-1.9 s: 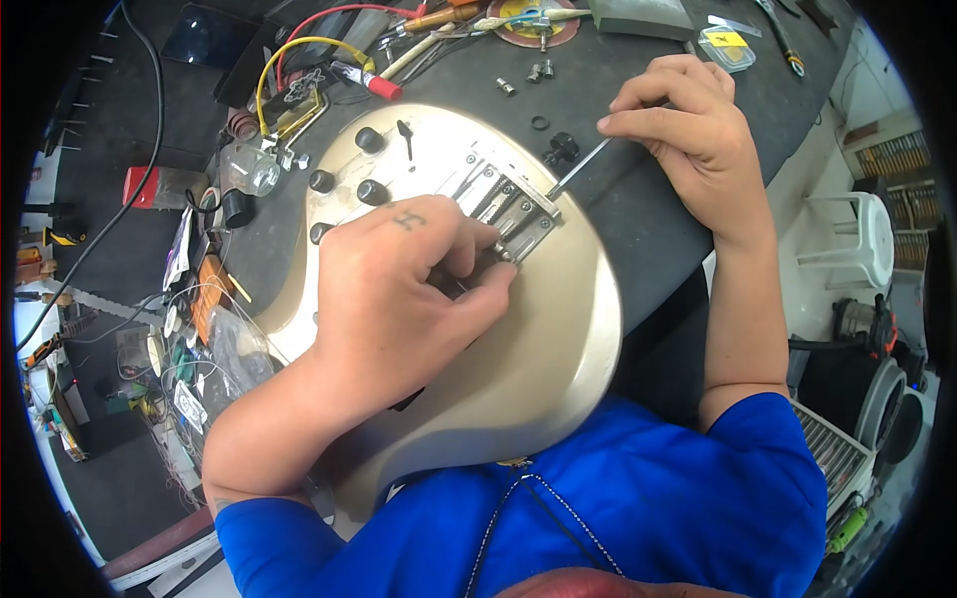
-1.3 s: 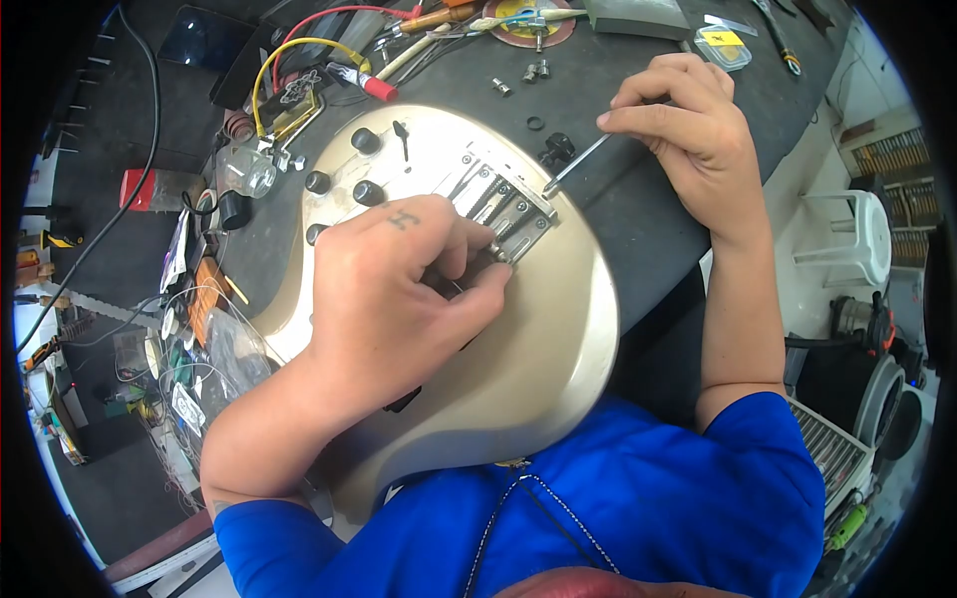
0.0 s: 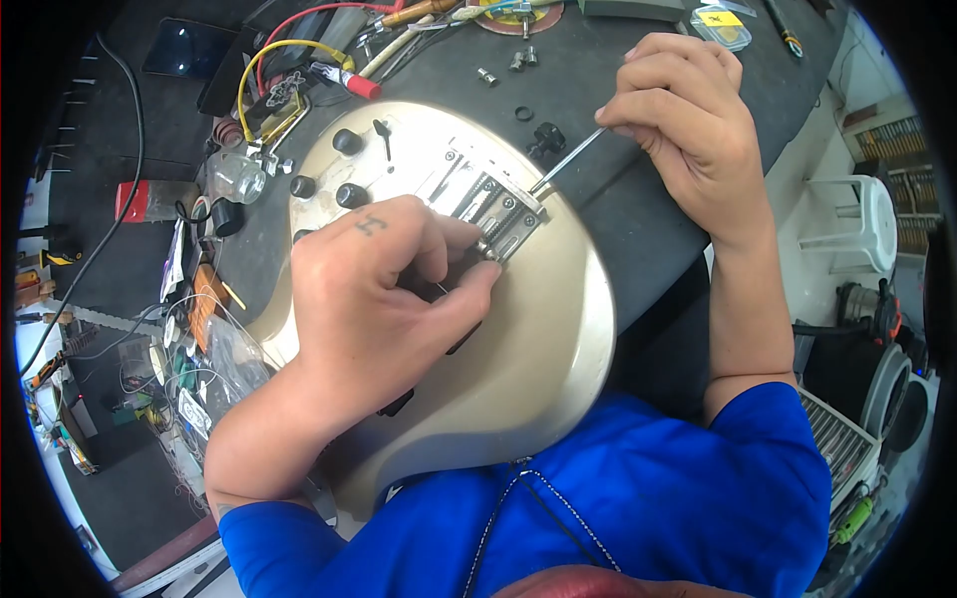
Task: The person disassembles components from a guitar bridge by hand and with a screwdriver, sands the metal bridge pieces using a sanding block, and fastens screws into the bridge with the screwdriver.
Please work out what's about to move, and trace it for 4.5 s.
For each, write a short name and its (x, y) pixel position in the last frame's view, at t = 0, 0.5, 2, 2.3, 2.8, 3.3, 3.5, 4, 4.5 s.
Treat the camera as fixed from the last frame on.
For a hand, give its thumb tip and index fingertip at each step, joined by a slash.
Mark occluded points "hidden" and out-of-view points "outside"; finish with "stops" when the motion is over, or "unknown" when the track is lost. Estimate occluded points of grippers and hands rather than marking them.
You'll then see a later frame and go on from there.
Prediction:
screwdriver with black and yellow handle: (598, 133) (597, 133) (579, 157) (570, 159) (568, 161) (565, 165) (567, 163) (564, 165) (556, 171)
right hand: (620, 127)/(615, 115) (623, 121)/(600, 119) (603, 139)/(589, 137) (592, 158)/(584, 149) (591, 157)/(581, 148) (583, 158)/(581, 150) (589, 159)/(592, 152) (588, 161)/(583, 152) (575, 172)/(563, 162)

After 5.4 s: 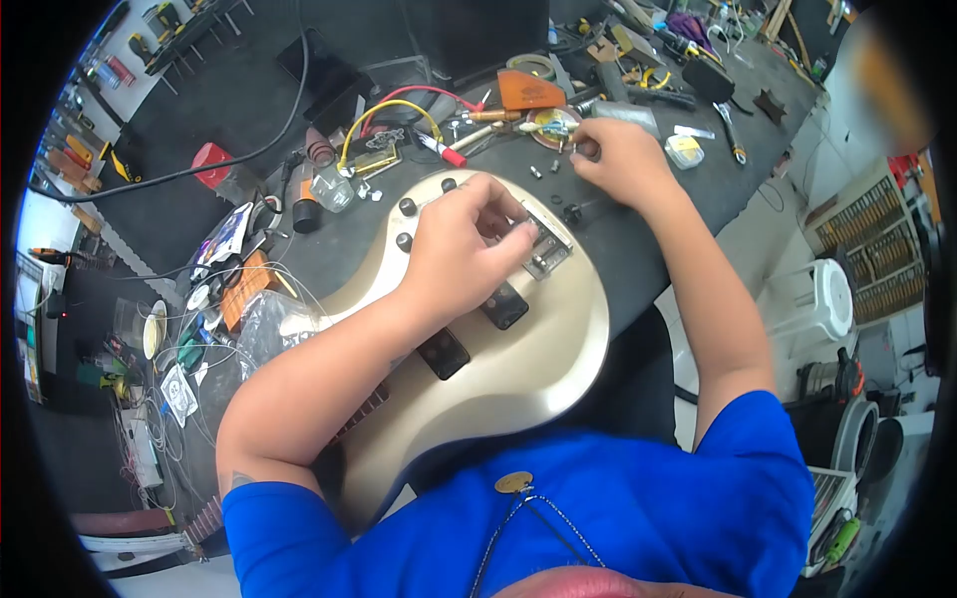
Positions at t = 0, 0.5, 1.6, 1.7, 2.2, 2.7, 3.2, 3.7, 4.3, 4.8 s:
small metal bridge saddle with screw: (528, 223) (508, 193) (464, 153) (470, 156) stops
green and gray sanding block: (625, 118) (625, 118) (513, 106) (505, 116) (510, 120) (509, 118) (508, 114) (484, 157) (506, 120) (504, 132)
left hand: (525, 230)/(511, 216) (496, 187)/(503, 170) (449, 155)/(454, 141) (453, 156)/(456, 146) (451, 160)/(455, 150) (452, 165)/(456, 151) (451, 160)/(458, 141) (454, 159)/(461, 145) stops
right hand: (574, 161)/(576, 139) (525, 197)/(509, 173) (508, 153)/(472, 88) (513, 162)/(471, 98) (518, 169)/(475, 109) (521, 165)/(476, 114) (517, 158)/(479, 106) (510, 191)/(457, 151) (518, 165)/(480, 117) (519, 170)/(473, 128)

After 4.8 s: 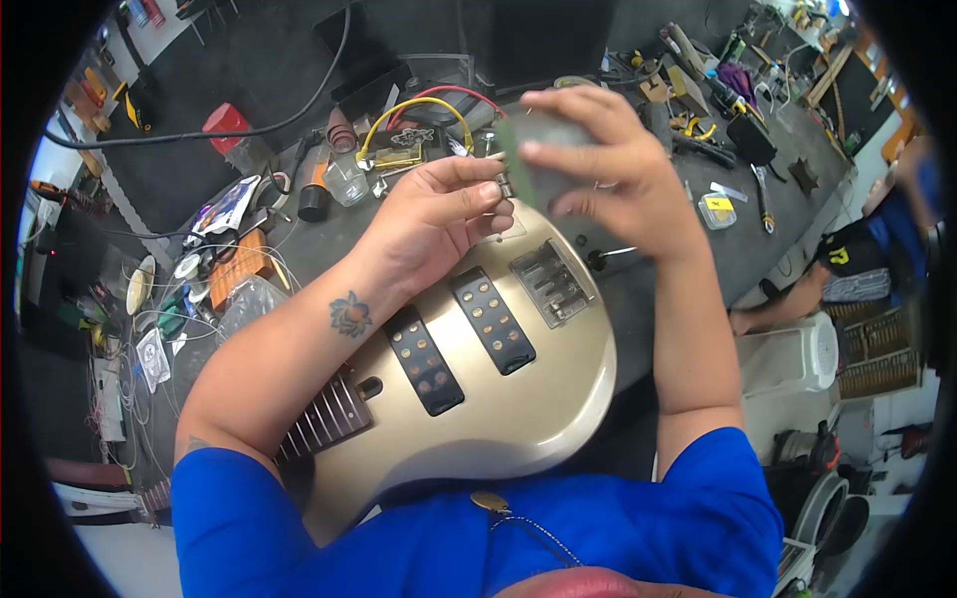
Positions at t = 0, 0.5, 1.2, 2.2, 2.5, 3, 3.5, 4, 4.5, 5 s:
green and gray sanding block: (549, 161) (524, 188) (549, 164) (555, 148) (548, 161) (533, 181) (559, 134) (518, 182) (527, 178) (543, 157)
left hand: (484, 186)/(500, 171) (487, 182)/(503, 166) (487, 186)/(500, 165) (483, 183)/(498, 163) (486, 183)/(502, 167) (485, 182)/(502, 158) (483, 174)/(495, 155) (482, 172)/(493, 153) (482, 180)/(493, 164) (481, 183)/(488, 164)
right hand: (558, 209)/(521, 154) (548, 246)/(498, 195) (555, 238)/(513, 173) (554, 218)/(526, 149) (557, 226)/(524, 155) (544, 238)/(501, 177) (557, 185)/(558, 108) (530, 237)/(511, 163) (540, 233)/(516, 166) (544, 214)/(530, 145)

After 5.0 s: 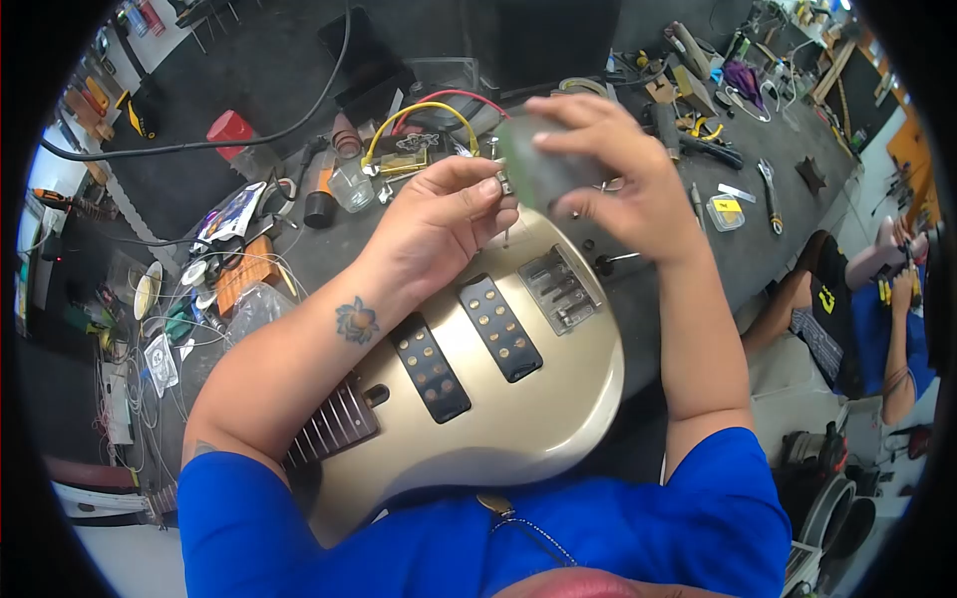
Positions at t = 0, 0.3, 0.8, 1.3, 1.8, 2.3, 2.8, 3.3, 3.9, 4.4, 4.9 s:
green and gray sanding block: (549, 163) (546, 168) (516, 199) (587, 121) (541, 170) (550, 162) (534, 180) stops
right hand: (550, 221)/(535, 151) (552, 223)/(533, 150) (544, 239)/(516, 170) (580, 167)/(578, 105) (548, 226)/(531, 151) (559, 212)/(544, 145) (552, 226)/(528, 169) (561, 225)/(534, 167) (552, 232)/(529, 166) (556, 221)/(531, 161) (555, 220)/(532, 155)

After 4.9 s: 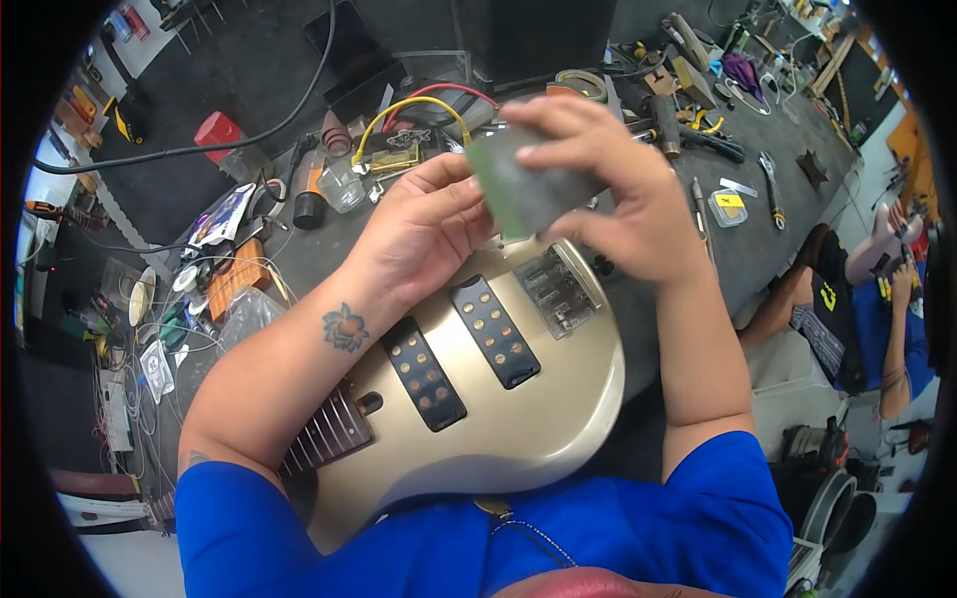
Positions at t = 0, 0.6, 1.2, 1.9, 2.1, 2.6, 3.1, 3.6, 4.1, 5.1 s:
green and gray sanding block: (526, 181) (519, 191) (531, 169) (557, 152) (516, 187) (549, 149) (533, 165) (504, 218) (526, 188) (640, 117)
left hand: (475, 174)/(488, 161) (481, 182)/(494, 164) (481, 180)/(491, 167) (483, 179)/(502, 155) (480, 177)/(500, 154) (471, 180)/(488, 158) (480, 186)/(498, 158) (480, 186)/(498, 160) (485, 187)/(491, 168) (569, 516)/(608, 485)
right hand: (552, 220)/(526, 152) (553, 229)/(525, 161) (556, 214)/(528, 148) (567, 203)/(550, 131) (540, 231)/(512, 166) (563, 191)/(550, 122) (551, 213)/(528, 143) (532, 271)/(499, 199) (537, 241)/(516, 170) (626, 134)/(644, 105)

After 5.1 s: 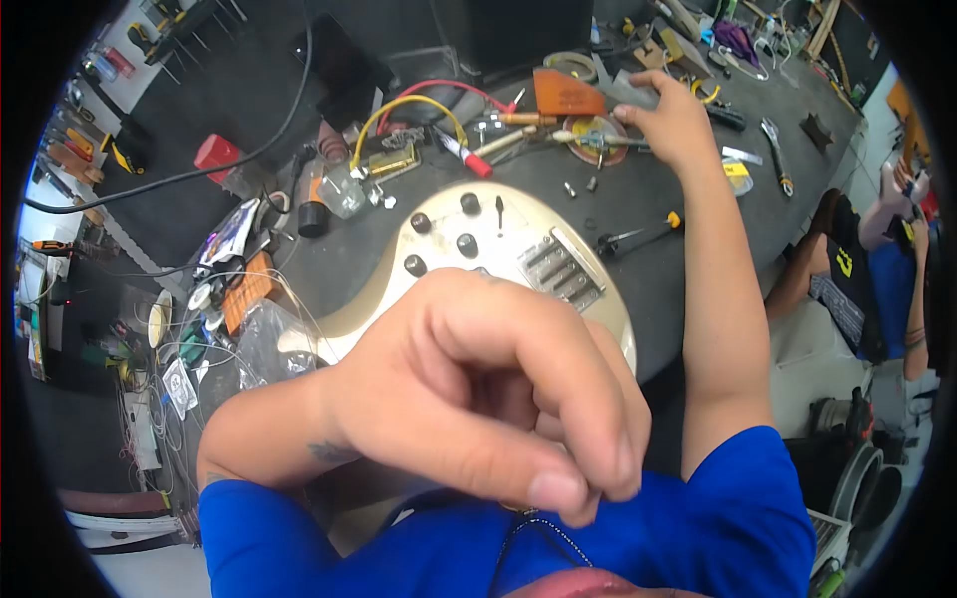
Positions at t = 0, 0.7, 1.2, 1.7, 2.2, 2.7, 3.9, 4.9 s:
screwdriver with black and yellow handle: (644, 230) (644, 230) (644, 230) (665, 224) (641, 232) (624, 232) (629, 237) (629, 238)
small metal bridge saddle with screw: hidden (518, 196) (518, 197) (516, 203) (533, 225) (550, 280) (549, 289) (559, 292)
green and gray sanding block: (631, 93) (641, 106) (641, 106) (663, 125) (663, 125) (663, 125) (663, 125) hidden
left hand: (549, 508)/(585, 476) (500, 208)/(525, 160) (502, 203)/(524, 162) (506, 205)/(518, 186) (533, 236)/(535, 208) (534, 291)/(548, 271) (530, 297)/(539, 274) (528, 291)/(555, 270)
right hand: (618, 111)/(634, 80) (634, 117)/(651, 85) (627, 98)/(645, 70) (611, 236)/(611, 232) (653, 235)/(644, 223) (634, 235)/(617, 222) (633, 246)/(624, 237) (632, 247)/(623, 238)

